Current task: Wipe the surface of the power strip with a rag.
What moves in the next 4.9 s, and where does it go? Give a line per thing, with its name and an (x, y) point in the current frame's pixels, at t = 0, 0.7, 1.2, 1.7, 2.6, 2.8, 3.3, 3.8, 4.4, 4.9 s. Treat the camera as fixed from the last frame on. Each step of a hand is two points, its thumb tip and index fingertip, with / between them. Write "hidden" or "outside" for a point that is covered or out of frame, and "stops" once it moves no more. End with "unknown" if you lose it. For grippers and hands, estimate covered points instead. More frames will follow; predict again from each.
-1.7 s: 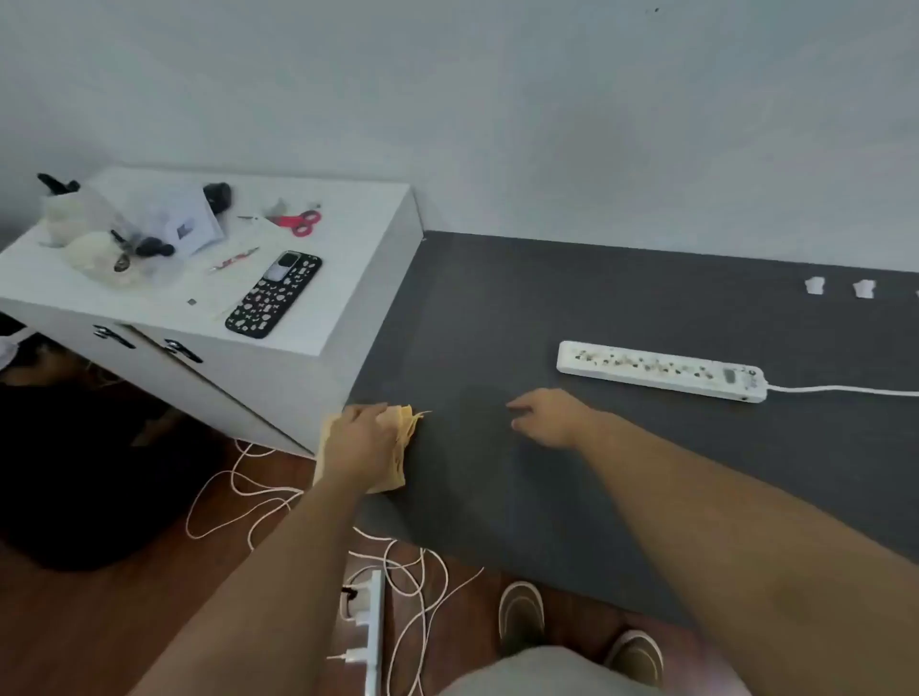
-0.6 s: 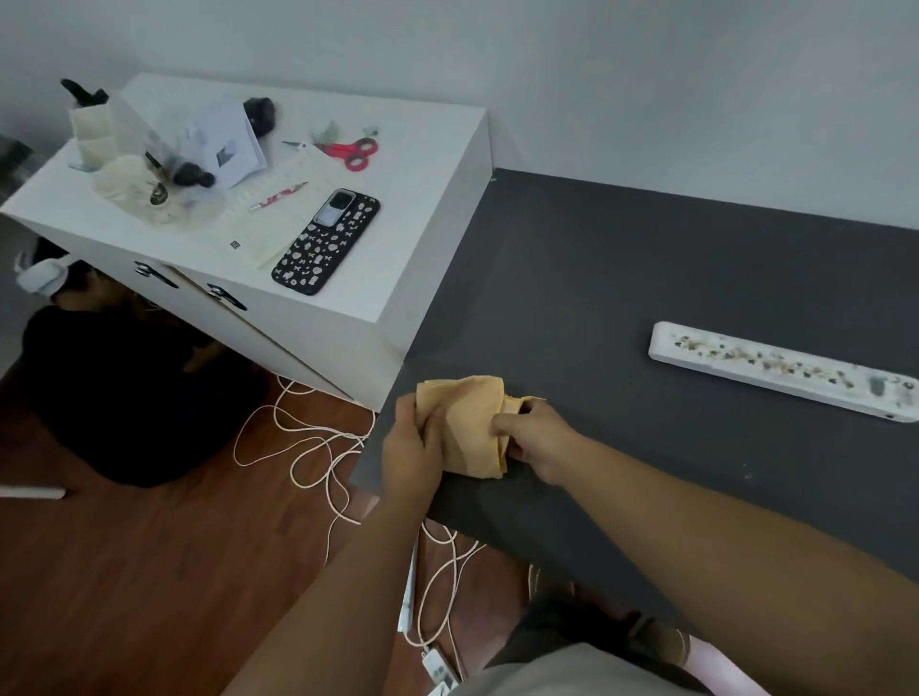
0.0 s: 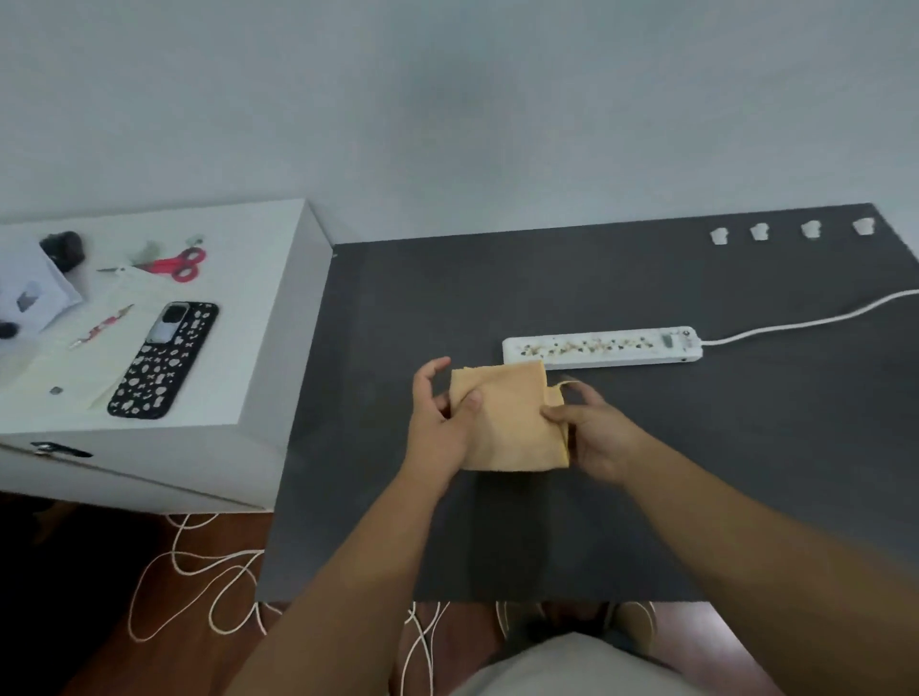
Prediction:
yellow rag: (510, 418) (602, 418) (652, 346) (616, 335) (530, 343) (536, 345) (565, 345) (579, 355) (607, 340) (614, 356)
left hand: (477, 390)/(451, 359) (578, 423)/(576, 403) (623, 365)/(620, 367) (540, 379)/(515, 344) (519, 369)/(488, 301) (518, 369)/(488, 299) (519, 369)/(500, 309) (546, 365)/(539, 332) (558, 365)/(552, 330) (573, 361)/(565, 323)
right hand: (541, 412)/(549, 377) (637, 436)/(633, 420) (649, 345)/(640, 337) (610, 314)/(599, 306) (534, 339)/(526, 338) (542, 338)/(535, 339) (575, 338)/(572, 345) (578, 353)/(586, 360) (611, 339)/(610, 348) (616, 356)/(618, 362)

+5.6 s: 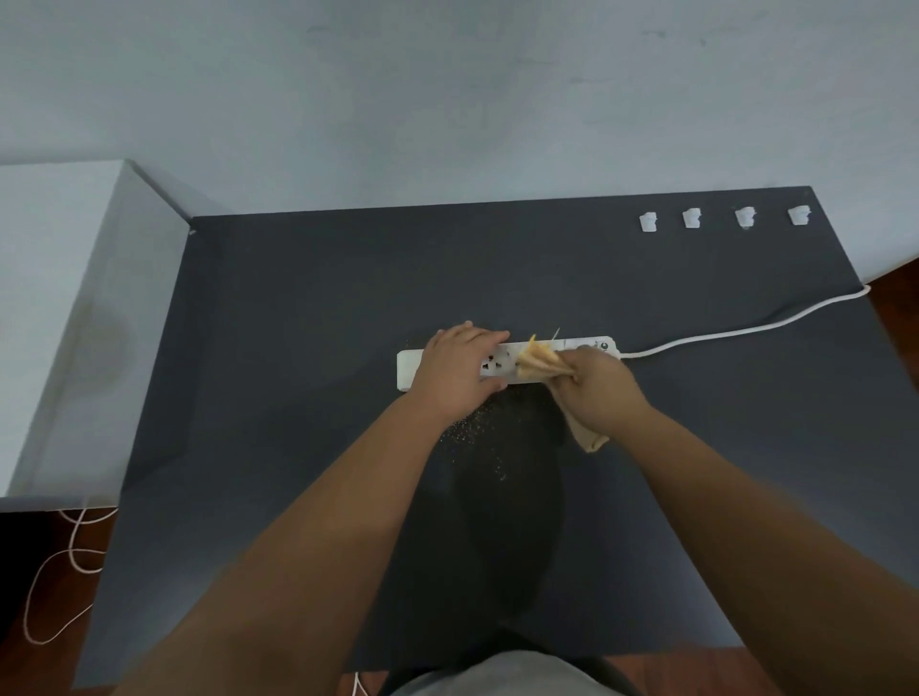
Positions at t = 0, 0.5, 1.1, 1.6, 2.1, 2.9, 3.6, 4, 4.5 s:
yellow rag: (553, 373) (580, 374) (613, 370) (580, 385) (562, 361) (474, 382) (422, 380) (392, 387) (468, 363)
left hand: (505, 379)/(504, 328) (508, 378)/(509, 337) (508, 378)/(509, 336) (507, 376)/(510, 335) (445, 393)/(434, 331) (418, 394)/(406, 330) (408, 393)/(398, 330) (406, 397)/(379, 328) (414, 400)/(389, 326)
right hand: (554, 375)/(555, 382) (572, 368)/(567, 369) (613, 368)/(607, 371) (581, 385)/(581, 391) (565, 362)/(553, 362) (472, 376)/(468, 380) (427, 382)/(422, 381) (396, 388)/(396, 388) (464, 342)/(463, 347)

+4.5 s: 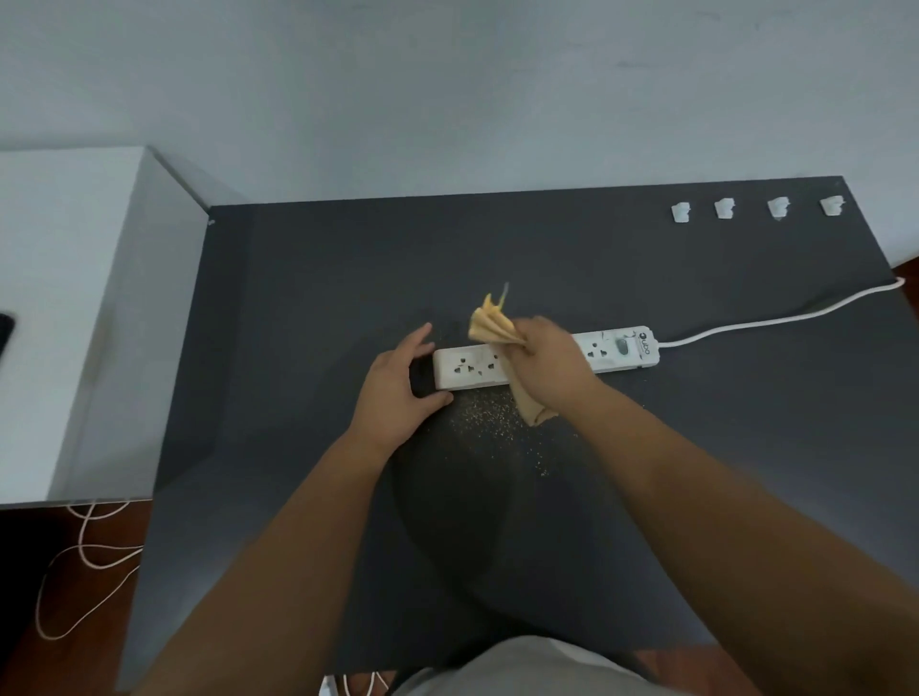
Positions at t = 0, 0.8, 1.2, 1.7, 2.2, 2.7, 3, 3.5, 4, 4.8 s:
yellow rag: (508, 359) (570, 366) (578, 401) (644, 362) (619, 377) (641, 334) (534, 371) (498, 359) (449, 356) (431, 367)
left hand: (452, 397)/(425, 321) (455, 393)/(439, 322) (454, 391)/(447, 334) (497, 380)/(491, 325) (515, 375)/(517, 327) (515, 375)/(514, 325) (516, 377)/(508, 316) (464, 395)/(447, 321) (437, 405)/(419, 328) (424, 409)/(411, 337)
right hand: (505, 338)/(502, 342) (572, 364)/(564, 362) (580, 396)/(570, 393) (653, 360)/(637, 353) (636, 380)/(620, 368) (656, 341)/(645, 340) (557, 374)/(538, 362) (518, 375)/(504, 342) (465, 364)/(448, 340) (451, 375)/(435, 356)

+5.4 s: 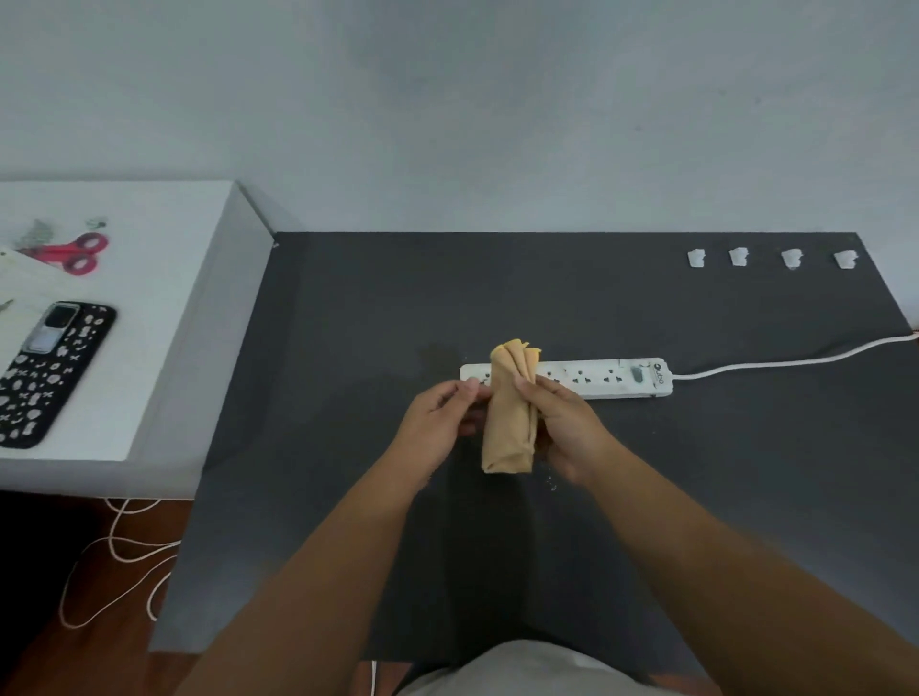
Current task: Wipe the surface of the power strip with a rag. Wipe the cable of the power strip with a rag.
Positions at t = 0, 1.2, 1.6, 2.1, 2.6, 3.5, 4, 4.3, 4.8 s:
yellow rag: (510, 408) (361, 470) (329, 453) (311, 461) (314, 473) (308, 469) (328, 472) (338, 474) (502, 382)
left hand: (475, 383)/(492, 391) (354, 481)/(370, 443) (305, 446)/(318, 423) (275, 459)/(274, 442) (278, 482)/(268, 462) (428, 373)/(411, 355) (314, 458)/(278, 462) (329, 454)/(319, 448) (465, 342)/(495, 359)
right hand: (515, 380)/(501, 378) (365, 498)/(355, 427) (312, 459)/(340, 425) (338, 446)/(343, 448) (341, 463)/(372, 434) (572, 407)/(575, 410) (396, 477)/(415, 457) (343, 467)/(352, 465) (477, 372)/(497, 368)

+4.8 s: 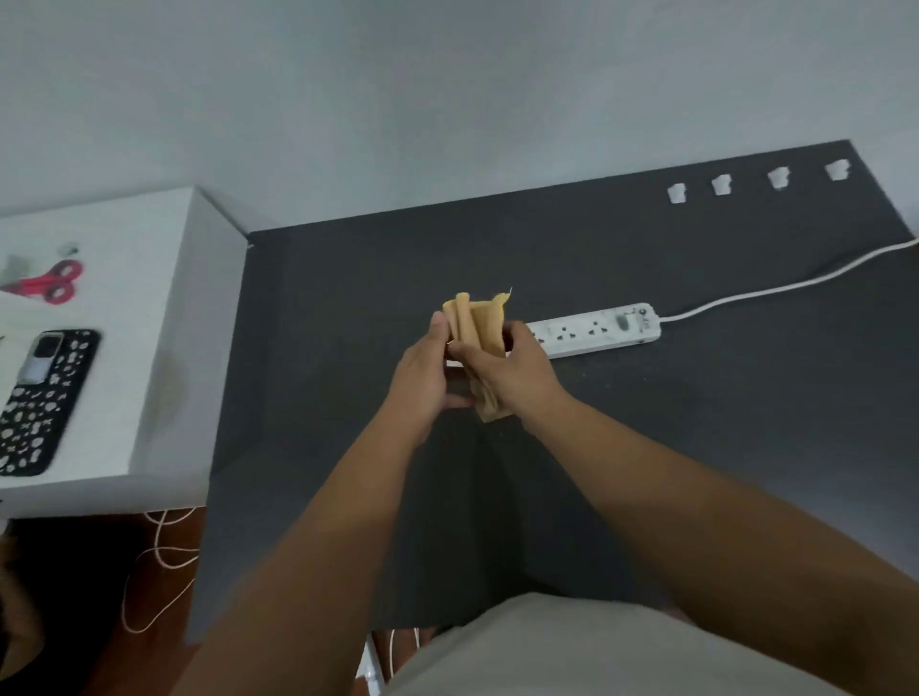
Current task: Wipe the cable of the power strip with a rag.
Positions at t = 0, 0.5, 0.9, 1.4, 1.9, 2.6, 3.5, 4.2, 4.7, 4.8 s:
yellow rag: (478, 347) (699, 287) (724, 298) (774, 303) (793, 290) (846, 274) (822, 284) (751, 316) (735, 300) (791, 293)
white power strip with cable: (557, 336) (552, 340) (553, 339) (571, 332) (586, 327) (586, 327) (586, 327) (577, 327) (556, 340) (554, 339)
left hand: (438, 313)/(474, 326) (656, 319)/(647, 306) (660, 322)/(644, 289) (679, 312)/(682, 308) (763, 301)/(748, 288) (748, 299)/(743, 302) (746, 298)/(742, 300) (676, 311)/(664, 289) (631, 336)/(632, 294) (630, 336)/(631, 294)
right hand: (454, 341)/(477, 334) (721, 300)/(699, 271) (739, 304)/(727, 301) (770, 292)/(771, 298) (786, 290)/(788, 298) (845, 266)/(838, 266) (835, 292)/(813, 269) (745, 325)/(724, 301) (730, 300)/(734, 303) (791, 291)/(795, 296)

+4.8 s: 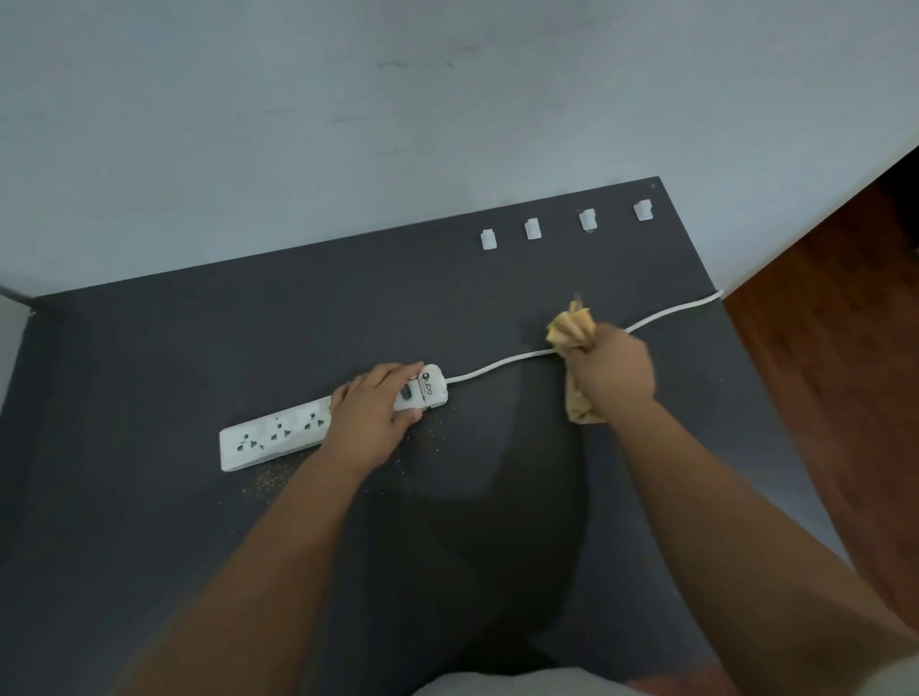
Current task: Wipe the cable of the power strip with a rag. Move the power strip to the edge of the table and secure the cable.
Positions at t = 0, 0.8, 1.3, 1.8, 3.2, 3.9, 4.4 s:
yellow rag: (574, 352) (530, 385) (482, 419) (192, 523) outside outside outside
white power strip with cable: (326, 419) (328, 417) (321, 421) (321, 421) (321, 421) (331, 417) (305, 351)
left hand: (415, 407)/(418, 359) (415, 408)/(419, 359) (455, 384)/(475, 375) (308, 462)/(328, 437) (56, 565)/(43, 522) (264, 449)/(251, 402) (235, 388)/(221, 340)
right hand: (576, 348)/(585, 351) (531, 372)/(540, 373) (495, 356)/(492, 358) (331, 431)/(311, 401) (137, 501)/(174, 468) (432, 427)/(435, 369) (412, 355)/(410, 304)

